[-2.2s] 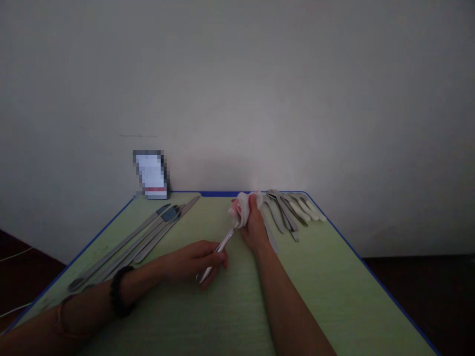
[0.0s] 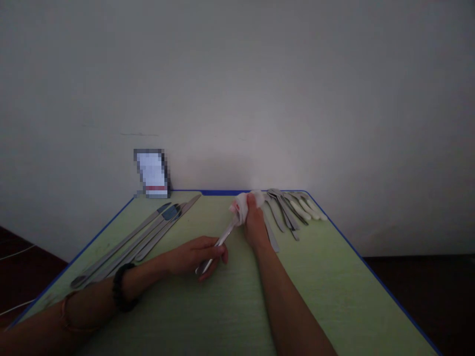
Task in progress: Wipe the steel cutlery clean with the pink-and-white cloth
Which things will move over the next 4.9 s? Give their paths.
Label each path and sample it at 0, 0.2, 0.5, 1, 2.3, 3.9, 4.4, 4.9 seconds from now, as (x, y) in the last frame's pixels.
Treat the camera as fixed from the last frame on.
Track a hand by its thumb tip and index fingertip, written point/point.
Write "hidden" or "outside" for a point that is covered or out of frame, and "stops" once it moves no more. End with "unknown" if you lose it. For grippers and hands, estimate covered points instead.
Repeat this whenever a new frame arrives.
steel table knife: (230, 228) (225, 226) (238, 221) (235, 210) (237, 203) (231, 228) (226, 232) (222, 227)
pink-and-white cloth: hidden (232, 212) (232, 212) (230, 212) (228, 211) (245, 206) (243, 205) (240, 204)
left hand: (226, 247)/(224, 262) (227, 241)/(222, 255) (226, 247)/(229, 259) (223, 238)/(221, 250) (220, 226)/(219, 234) (222, 252)/(211, 256) (223, 242)/(223, 254) (221, 234)/(221, 245)

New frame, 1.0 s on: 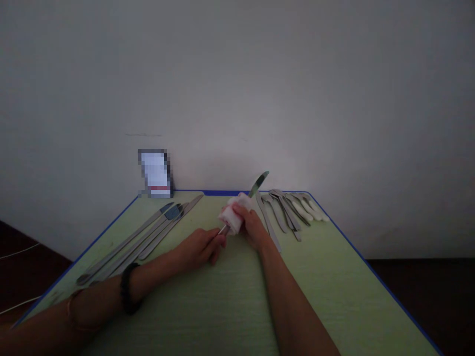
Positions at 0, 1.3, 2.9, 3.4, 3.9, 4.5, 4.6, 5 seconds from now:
steel table knife: (237, 211) (239, 203) (234, 229) (229, 232) (225, 227) (238, 222) (242, 220) (240, 203)
pink-and-white cloth: (233, 213) (230, 211) (248, 207) (245, 206) (243, 205) (253, 205) (255, 205) (231, 210)
left hand: (225, 238)/(223, 250) (223, 226)/(221, 234) (225, 252)/(214, 255) (226, 242)/(226, 254) (224, 234)/(223, 245) (230, 239)/(224, 247) (229, 233)/(221, 244) (227, 226)/(219, 237)
right hand: (233, 204)/(230, 210) (223, 217)/(223, 213) (255, 194)/(247, 198) unknown

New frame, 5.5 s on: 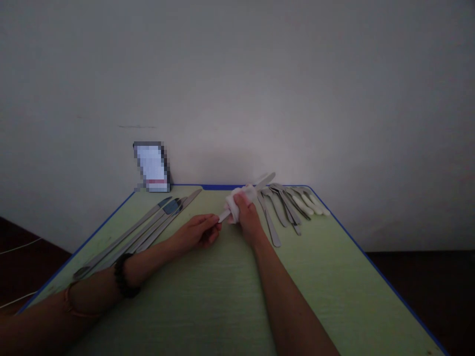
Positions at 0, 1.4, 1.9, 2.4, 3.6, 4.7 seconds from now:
steel table knife: (240, 201) (240, 200) (239, 198) (237, 196) (236, 199) (229, 214)
left hand: (223, 216)/(218, 229) (221, 215)/(214, 215) (221, 219)/(219, 226) (218, 220)/(218, 225) (220, 217)/(215, 228) (223, 222)/(210, 242)
right hand: (234, 193)/(231, 202) (229, 195)/(224, 208) (228, 198)/(226, 209) (223, 199)/(221, 212) (230, 192)/(225, 207) (237, 190)/(232, 203)

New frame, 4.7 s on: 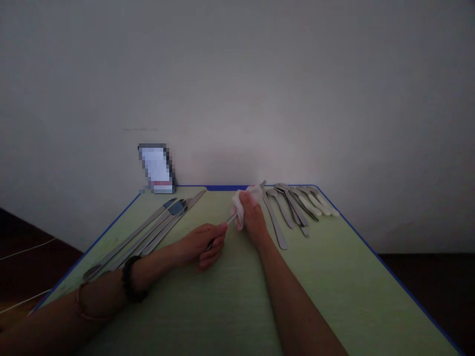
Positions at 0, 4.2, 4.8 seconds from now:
steel table knife: (234, 216) (232, 226) (226, 227)
left hand: (228, 224)/(215, 244) (230, 244)/(232, 228) (228, 234)/(227, 239)
right hand: (242, 191)/(237, 204) (252, 189)/(245, 197) (235, 193)/(230, 206)

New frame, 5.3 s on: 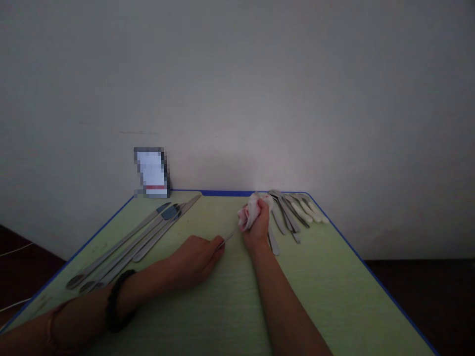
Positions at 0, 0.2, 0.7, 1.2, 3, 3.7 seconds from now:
left hand: (224, 249)/(220, 254) (225, 251)/(220, 256) (224, 251)/(218, 255) (224, 248)/(218, 255) (223, 244)/(216, 258) (225, 247)/(212, 261)

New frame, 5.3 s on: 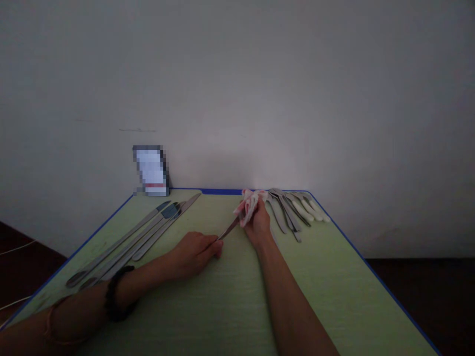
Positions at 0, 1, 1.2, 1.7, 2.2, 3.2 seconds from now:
steel table knife: (226, 233) (225, 235) (225, 234) (220, 228) (219, 221) (224, 219)
pink-and-white cloth: hidden (250, 207) (251, 207) (236, 202) (225, 206) hidden
left hand: (221, 240)/(215, 258) (222, 241)/(215, 258) (222, 241)/(215, 258) (222, 234)/(216, 252) (220, 227)/(216, 245) (220, 229)/(217, 247)

